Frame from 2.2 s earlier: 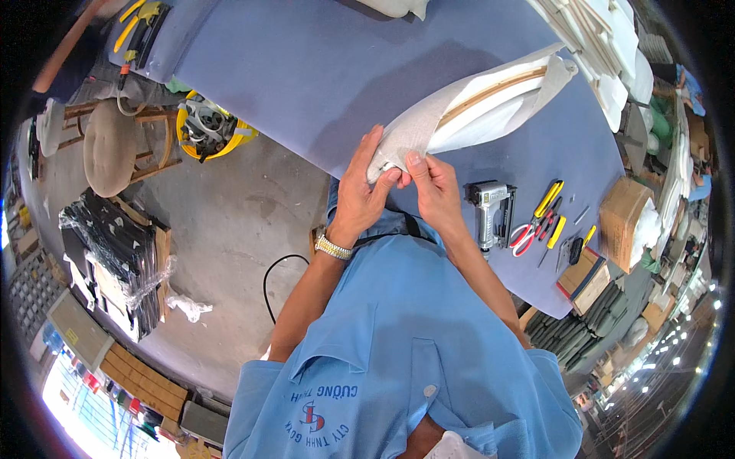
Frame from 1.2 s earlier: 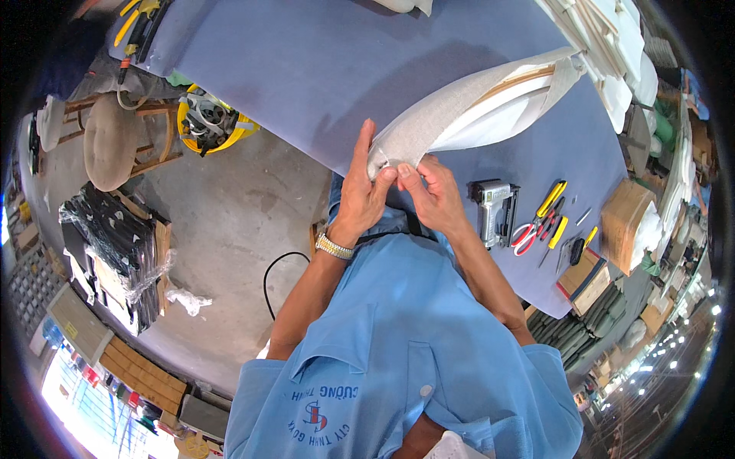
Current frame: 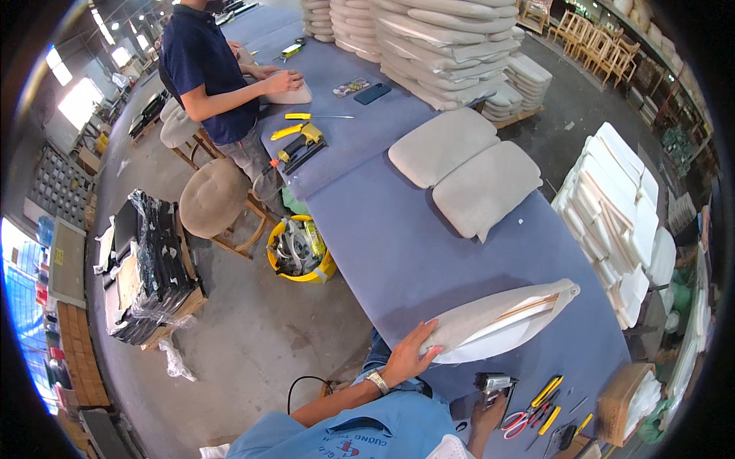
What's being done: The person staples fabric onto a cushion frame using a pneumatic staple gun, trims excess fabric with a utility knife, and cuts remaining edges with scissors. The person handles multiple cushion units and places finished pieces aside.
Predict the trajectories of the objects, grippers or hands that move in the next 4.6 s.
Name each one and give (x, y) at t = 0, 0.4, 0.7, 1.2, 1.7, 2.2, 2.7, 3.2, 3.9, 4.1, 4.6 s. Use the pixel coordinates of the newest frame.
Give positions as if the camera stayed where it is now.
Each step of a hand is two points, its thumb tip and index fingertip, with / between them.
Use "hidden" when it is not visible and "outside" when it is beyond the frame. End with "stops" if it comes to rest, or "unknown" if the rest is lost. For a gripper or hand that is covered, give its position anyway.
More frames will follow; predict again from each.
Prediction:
light grey fabric-covered cushion: (496, 321) (500, 323) (498, 325) (493, 326) (493, 327) (493, 328) (494, 325) (492, 341) (500, 331) stops
silver pneumatic staple gun: (494, 390) (502, 392) (491, 387) (475, 386) (460, 383) (457, 386) (450, 388) (447, 416) (480, 403) (500, 390) (496, 395)
left hand: (440, 350)/(434, 321) (444, 352)/(439, 322) (444, 358)/(438, 325) (444, 360)/(438, 326) (435, 363)/(441, 327) (433, 366)/(442, 330) (422, 373)/(445, 334) (425, 386)/(449, 359) (428, 360)/(441, 327) (431, 358)/(438, 322) (434, 351)/(442, 335)
right hand: (481, 400)/(500, 391) (495, 393)/(503, 387) (477, 394)/(487, 386) (458, 399)/(467, 389) (444, 397)/(454, 383) (445, 399)/(454, 384) (437, 399)/(446, 384) (435, 423)/(445, 403) (466, 416)/(481, 398) (489, 397)/(505, 389) (506, 340)/(505, 335)

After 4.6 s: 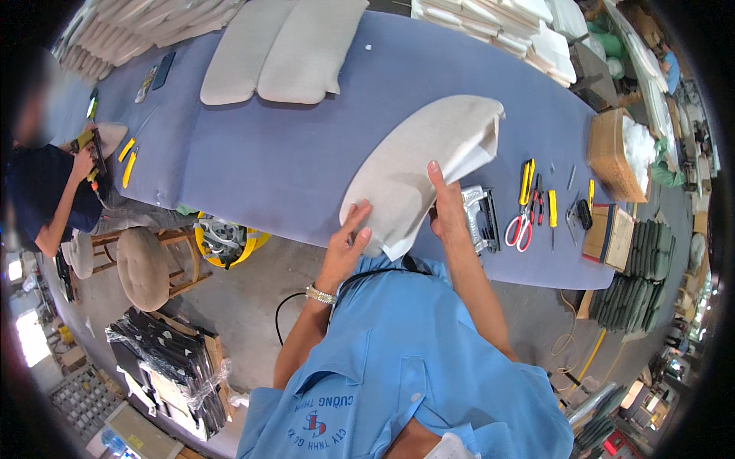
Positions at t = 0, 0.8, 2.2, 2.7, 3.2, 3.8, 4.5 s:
light grey fabric-covered cushion: (419, 166) (381, 133) (343, 135) (315, 212) (332, 233) (345, 236) (345, 222)
left hand: (368, 229)/(367, 207) (349, 218)/(340, 162) (292, 139)/(298, 123) (277, 186)/(278, 199) (364, 233)/(380, 197) (395, 215)/(396, 209) (366, 249)/(395, 210)
right hand: (430, 165)/(432, 159) (396, 187)/(402, 181) (444, 143)/(445, 141) (411, 193)/(415, 184) (400, 228)/(406, 227) (401, 234)/(403, 232) (405, 228)/(398, 244)

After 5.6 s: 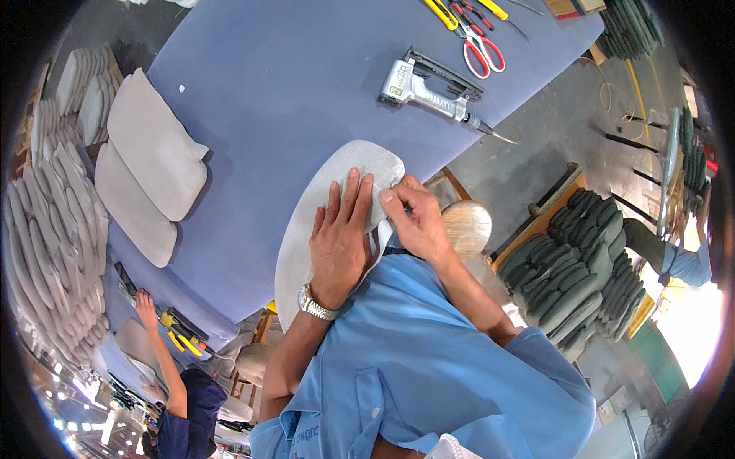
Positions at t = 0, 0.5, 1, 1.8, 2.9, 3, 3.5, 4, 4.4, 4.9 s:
light grey fabric-covered cushion: (331, 233) (339, 236) (341, 238) (338, 244) (289, 238) (289, 234) (314, 221) (315, 219) (317, 219) (320, 213)
silver pneumatic staple gun: (430, 90) (430, 90) (430, 90) (430, 90) (430, 90) (430, 90) (423, 88) (440, 134) (408, 202) (399, 201)
left hand: (357, 225)/(368, 177) (353, 193)/(358, 160) (412, 127)/(426, 120) (416, 165)/(397, 183) (321, 168)/(308, 135) (319, 165)/(305, 131) (338, 181)/(303, 143) (360, 183)/(321, 141) (353, 199)/(327, 144) (356, 200)/(332, 145)
right hand: (382, 196)/(390, 206) (374, 201)/(382, 206) (371, 203)/(380, 211) (372, 216)/(380, 225) (326, 177)/(320, 188) (325, 177)/(320, 187) (431, 116)/(434, 87) (429, 148)/(433, 116) (407, 224)/(392, 179) (396, 228)/(384, 172)

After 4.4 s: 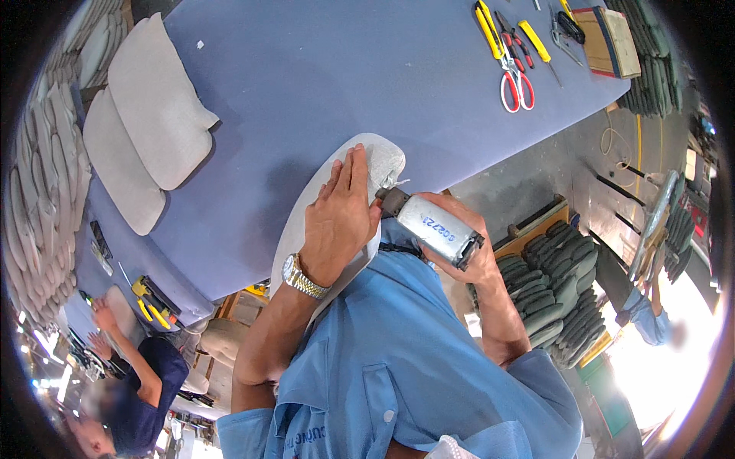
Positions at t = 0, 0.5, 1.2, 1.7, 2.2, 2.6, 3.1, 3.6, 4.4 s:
light grey fabric-covered cushion: (330, 220) (334, 215) (335, 232) (338, 232) (336, 242) (341, 240) (343, 239) stops
silver pneumatic staple gun: (430, 225) (424, 223) (423, 221) (423, 222) (417, 232) (425, 237) (416, 232) (412, 231) (412, 226)
left hand: (368, 205)/(357, 146) (371, 207)/(360, 147) (366, 159)/(371, 124) (428, 102)/(432, 132) (429, 145)/(426, 159) (426, 153)/(430, 139) (423, 144)/(429, 128) (420, 151)/(429, 125) (424, 145)/(434, 124)
right hand: (422, 244)/(418, 199) (414, 248)/(414, 192) (412, 240)/(413, 188) (411, 243)/(411, 191) (405, 246)/(409, 200) (403, 249)/(418, 205) (399, 245)/(411, 204) stops

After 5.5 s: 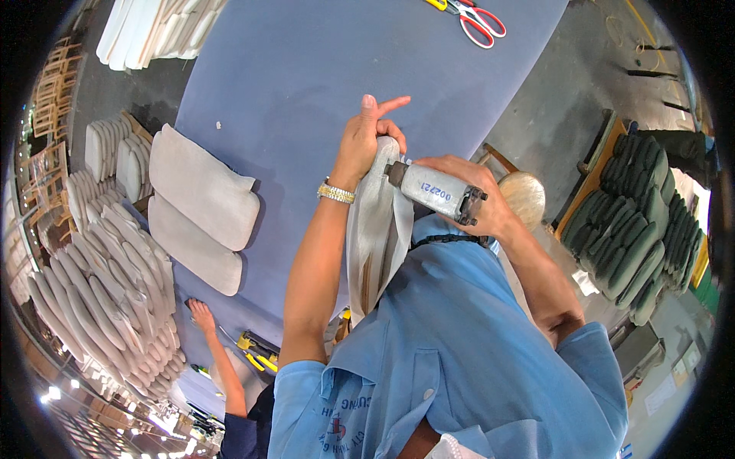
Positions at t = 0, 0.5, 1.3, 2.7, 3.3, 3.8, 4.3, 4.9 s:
light grey fabric-covered cushion: (379, 227) (379, 227) (384, 226) (334, 203) (350, 209) (371, 203) (367, 202) (362, 204)
silver pneumatic staple gun: (434, 189) (436, 193) (440, 180) (431, 104) stops
left hand: (367, 95)/(408, 103) (382, 97)/(414, 104) (385, 96)/(412, 100) (324, 285)/(293, 275) (378, 210)/(329, 190) (400, 135)/(369, 111) (403, 138)/(376, 112) (384, 230)/(338, 205)
right hand: (434, 214)/(419, 164) (437, 219)/(421, 167) (443, 206)/(423, 160) (355, 71)/(350, 69) (363, 66)/(362, 91) (390, 65)/(387, 82) (396, 57)/(385, 82) (394, 56)/(379, 83)

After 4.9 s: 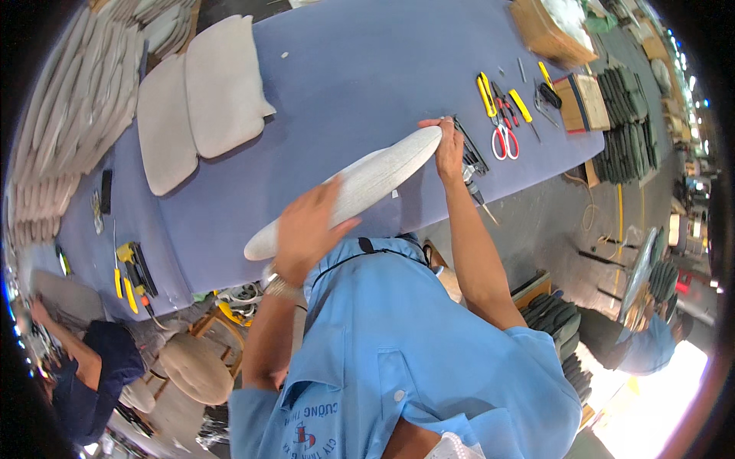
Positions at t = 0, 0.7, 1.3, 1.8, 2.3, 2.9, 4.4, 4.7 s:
light grey fabric-covered cushion: (347, 193) (344, 210) (350, 225) (343, 229) (344, 225) (348, 226) (350, 229) (355, 233)
left hand: (353, 222)/(339, 174) (244, 241)/(253, 246) (259, 255)/(259, 254) (336, 225)/(336, 197) (384, 217)/(396, 198) (383, 217)/(396, 198) (266, 257)/(272, 259) (292, 242)/(284, 229)
right hand: (448, 116)/(421, 126) (423, 143)/(423, 133) (405, 237)/(399, 238) (434, 255)/(422, 252) unknown

